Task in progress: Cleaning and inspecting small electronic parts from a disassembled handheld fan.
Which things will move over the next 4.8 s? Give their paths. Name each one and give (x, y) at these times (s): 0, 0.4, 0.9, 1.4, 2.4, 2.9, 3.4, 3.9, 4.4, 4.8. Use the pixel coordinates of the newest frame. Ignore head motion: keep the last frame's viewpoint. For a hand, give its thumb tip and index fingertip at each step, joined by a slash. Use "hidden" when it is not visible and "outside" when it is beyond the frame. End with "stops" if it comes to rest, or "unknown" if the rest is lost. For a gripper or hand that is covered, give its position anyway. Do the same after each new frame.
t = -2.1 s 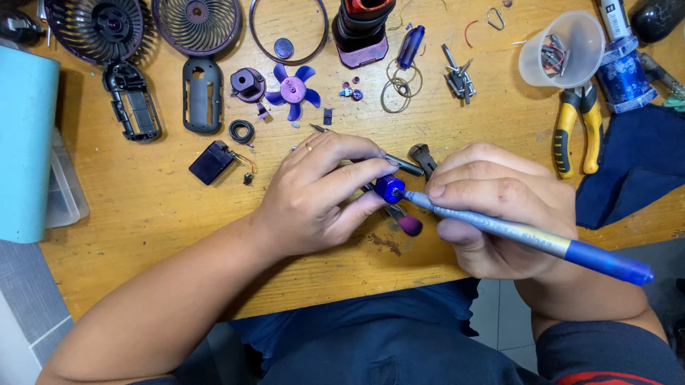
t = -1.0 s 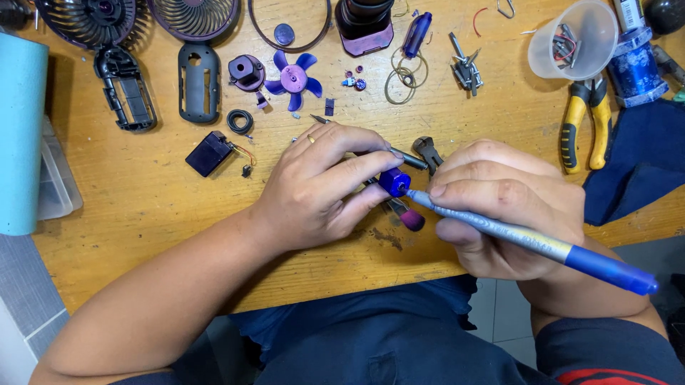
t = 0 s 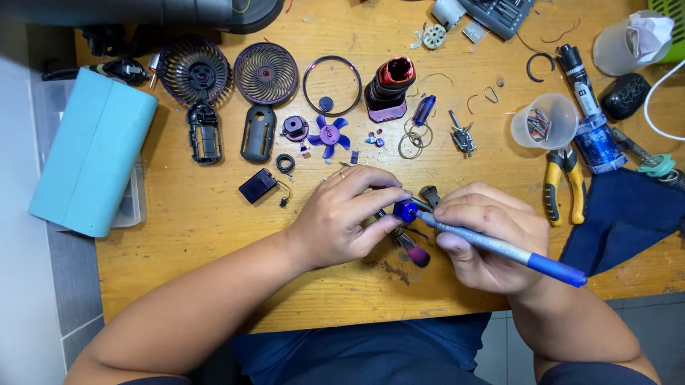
small blue motor housing: (406, 211) (405, 210) (403, 210) (400, 205) (401, 202) (403, 201) (406, 204) (405, 204) (394, 180) (407, 194)
blue and silver marker pen: (500, 247) (501, 248) (503, 249) (502, 246) (498, 248) (520, 234) (525, 217) (519, 225) (486, 211) (454, 205)
left hand: (400, 216)/(405, 195) (401, 217)/(404, 193) (402, 214)/(403, 193) (409, 220)/(396, 194) (408, 217)/(399, 189) (402, 208)/(408, 182) (398, 202)/(410, 181) (402, 208)/(408, 183) (394, 197)/(408, 184) (396, 204)/(424, 207)
right hand: (443, 240)/(436, 217) (440, 240)/(435, 218) (441, 241)/(433, 219) (440, 234)/(437, 210) (440, 232)/(435, 210) (455, 225)/(448, 206) (465, 213)/(455, 201) (451, 217)/(444, 203) (452, 203)/(456, 190) (406, 211)/(429, 183)

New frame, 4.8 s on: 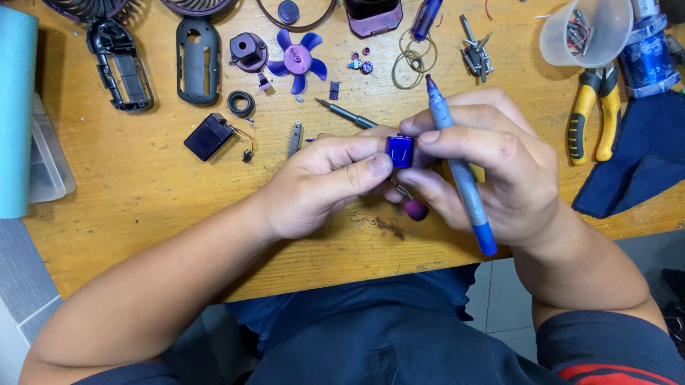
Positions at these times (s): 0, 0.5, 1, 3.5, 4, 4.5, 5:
small blue motor housing: (399, 152) (409, 156) (397, 160) (387, 143) (390, 140) (393, 137) (397, 133)
blue and silver marker pen: (460, 166) (488, 148) (529, 137) hidden (534, 73) (494, 95) (558, 103)
blue marker cap: (426, 17) (426, 17) (426, 17) hidden (470, 106) (422, 133) (383, 120)
left hand: (385, 166)/(421, 166) (406, 182)/(390, 123) (400, 170)/(393, 138) (388, 155)/(390, 127) (418, 138)/(423, 86) (413, 135)/(431, 104) (382, 108)/(367, 85)
right hand: (399, 174)/(429, 138) (427, 171)/(443, 112) (486, 130)/(491, 78) unknown

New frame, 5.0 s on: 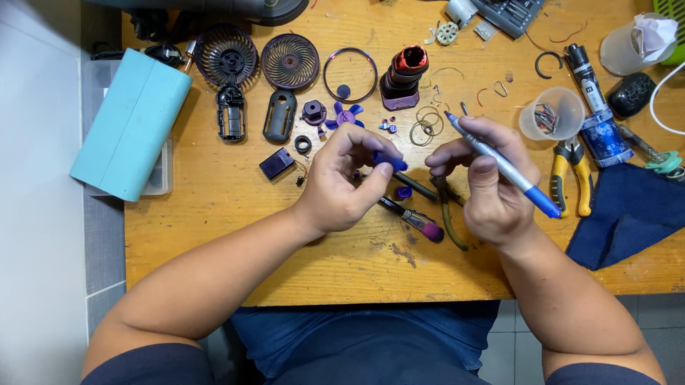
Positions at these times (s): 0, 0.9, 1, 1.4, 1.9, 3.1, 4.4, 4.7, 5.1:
small blue motor housing: (404, 192) (404, 192) (404, 192) (404, 192) (404, 192) (404, 192) (404, 192) (399, 191) (385, 190)
blue and silver marker pen: (503, 164) (519, 162) (509, 164) (487, 165) (475, 158) (440, 143) (438, 128) stops
blue marker cap: (390, 161) (396, 156) (398, 161) (405, 169) (415, 172) (448, 110) (442, 111) stops
left hand: (391, 165)/(381, 149) (394, 166)/(403, 146) (396, 168)/(406, 149) (405, 175)/(415, 154) (406, 179)/(416, 169) (362, 228)/(336, 200) (349, 180)/(337, 174) (348, 182)/(337, 176) (393, 204)/(382, 178)
right hand: (485, 157)/(466, 123) (484, 171)/(472, 155) (473, 170)/(465, 157) (442, 173)/(435, 162) (433, 163)/(422, 164) (461, 148)/(437, 126) (404, 203)/(392, 173) (398, 202)/(398, 182) (390, 202)/(384, 180)

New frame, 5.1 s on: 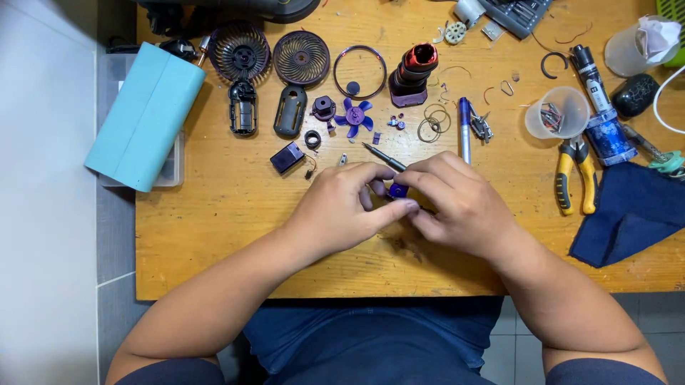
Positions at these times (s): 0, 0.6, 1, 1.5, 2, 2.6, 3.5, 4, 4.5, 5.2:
small blue motor housing: (398, 190) (373, 148) (374, 144) (391, 165) (393, 167) (393, 169) (380, 177) (380, 179) (391, 185) (388, 187)
pink-bristled brush with black handle: (409, 211) (399, 208) (459, 153) (456, 160) (459, 164) (465, 160) (446, 192) (445, 196) (449, 197) (457, 184)
left hand: (406, 205)/(395, 177) (376, 161)/(376, 131) (377, 160)/(375, 130) (393, 183)/(390, 153) (393, 186)/(392, 158) (392, 188)/(393, 159) (379, 191)/(393, 167) (379, 185)/(390, 174) (389, 197)/(395, 173) (394, 198)/(393, 176)
right hand: (402, 202)/(396, 179) (404, 218)/(402, 199) (455, 163)/(469, 142) (460, 159)/(464, 149) (461, 161)/(468, 152) (464, 164)/(475, 154) (450, 203)/(464, 186) (448, 207)/(456, 190) (449, 203)/(452, 188) (456, 185)/(466, 172)

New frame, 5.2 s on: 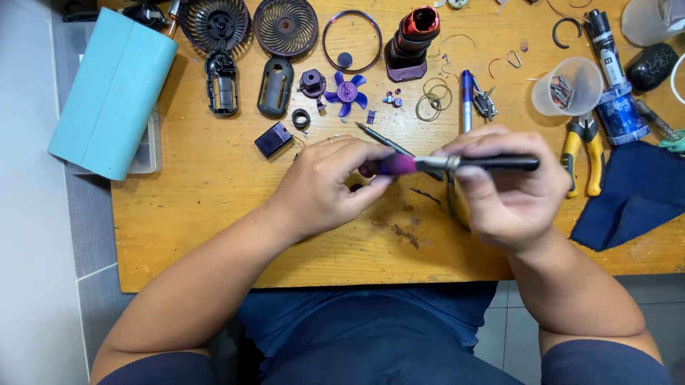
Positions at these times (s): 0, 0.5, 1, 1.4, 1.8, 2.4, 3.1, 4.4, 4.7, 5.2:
small blue motor housing: (384, 167) (384, 168) (382, 165) (385, 168) (385, 166) (387, 156) (387, 151) (386, 155) (381, 150) (387, 159)
pink-bristled brush with black handle: (460, 164) (460, 162) (467, 160) (433, 179) (476, 153) (473, 149) (474, 139) (463, 144) (454, 149) (464, 139)
left hand: (390, 179)/(390, 155) (388, 181)/(382, 164) (388, 175)/(374, 163) (390, 183)/(373, 171) (387, 180)/(381, 162) (383, 169)/(392, 144) (379, 168)/(389, 139) (378, 170)/(396, 143) (379, 168)/(390, 138) (379, 176)/(389, 136)
right hand: (459, 165)/(470, 151) (446, 168)/(455, 156) (450, 168)/(459, 158) (436, 183)/(442, 169) (465, 158)/(470, 149) (472, 148)/(479, 142) (478, 143)/(487, 135) (469, 140)/(476, 131) (454, 153)/(467, 141) (465, 143)/(472, 132)

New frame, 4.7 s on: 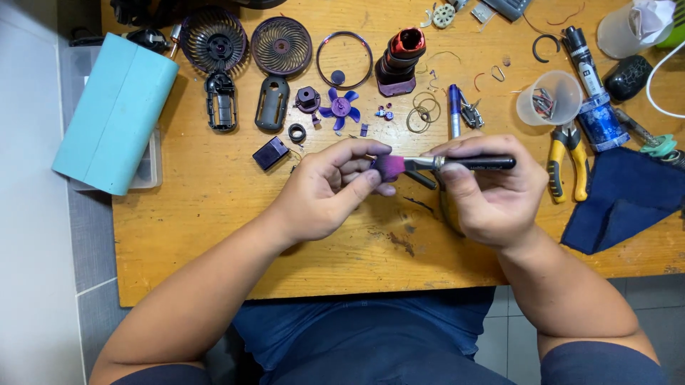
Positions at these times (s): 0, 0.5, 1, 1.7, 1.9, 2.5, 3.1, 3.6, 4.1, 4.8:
small blue motor housing: (378, 166) (384, 174) (378, 174) (390, 183) (385, 174) (383, 174) (377, 177) (377, 179) (375, 176) (380, 178)
pink-bristled brush with black handle: (446, 164) (455, 154) (446, 165) (465, 154) (457, 159) (461, 159) (436, 172) (446, 168) (443, 172) (460, 156)
left hand: (377, 182)/(386, 154) (377, 190)/(385, 153) (376, 187)/(387, 164) (381, 198)/(390, 162) (381, 189)/(387, 161) (384, 190)/(390, 164) (379, 194)/(381, 155) (371, 187)/(381, 166) (377, 188)/(380, 167) (377, 188)/(379, 167)
right hand: (446, 167)/(457, 156) (456, 157)/(462, 147) (456, 163)/(464, 151) (463, 155)/(468, 146) (458, 160)/(468, 150) (454, 162)/(467, 154) (446, 167)/(455, 158) (455, 166)/(462, 154) (445, 174)/(457, 162) (460, 158)/(469, 148)

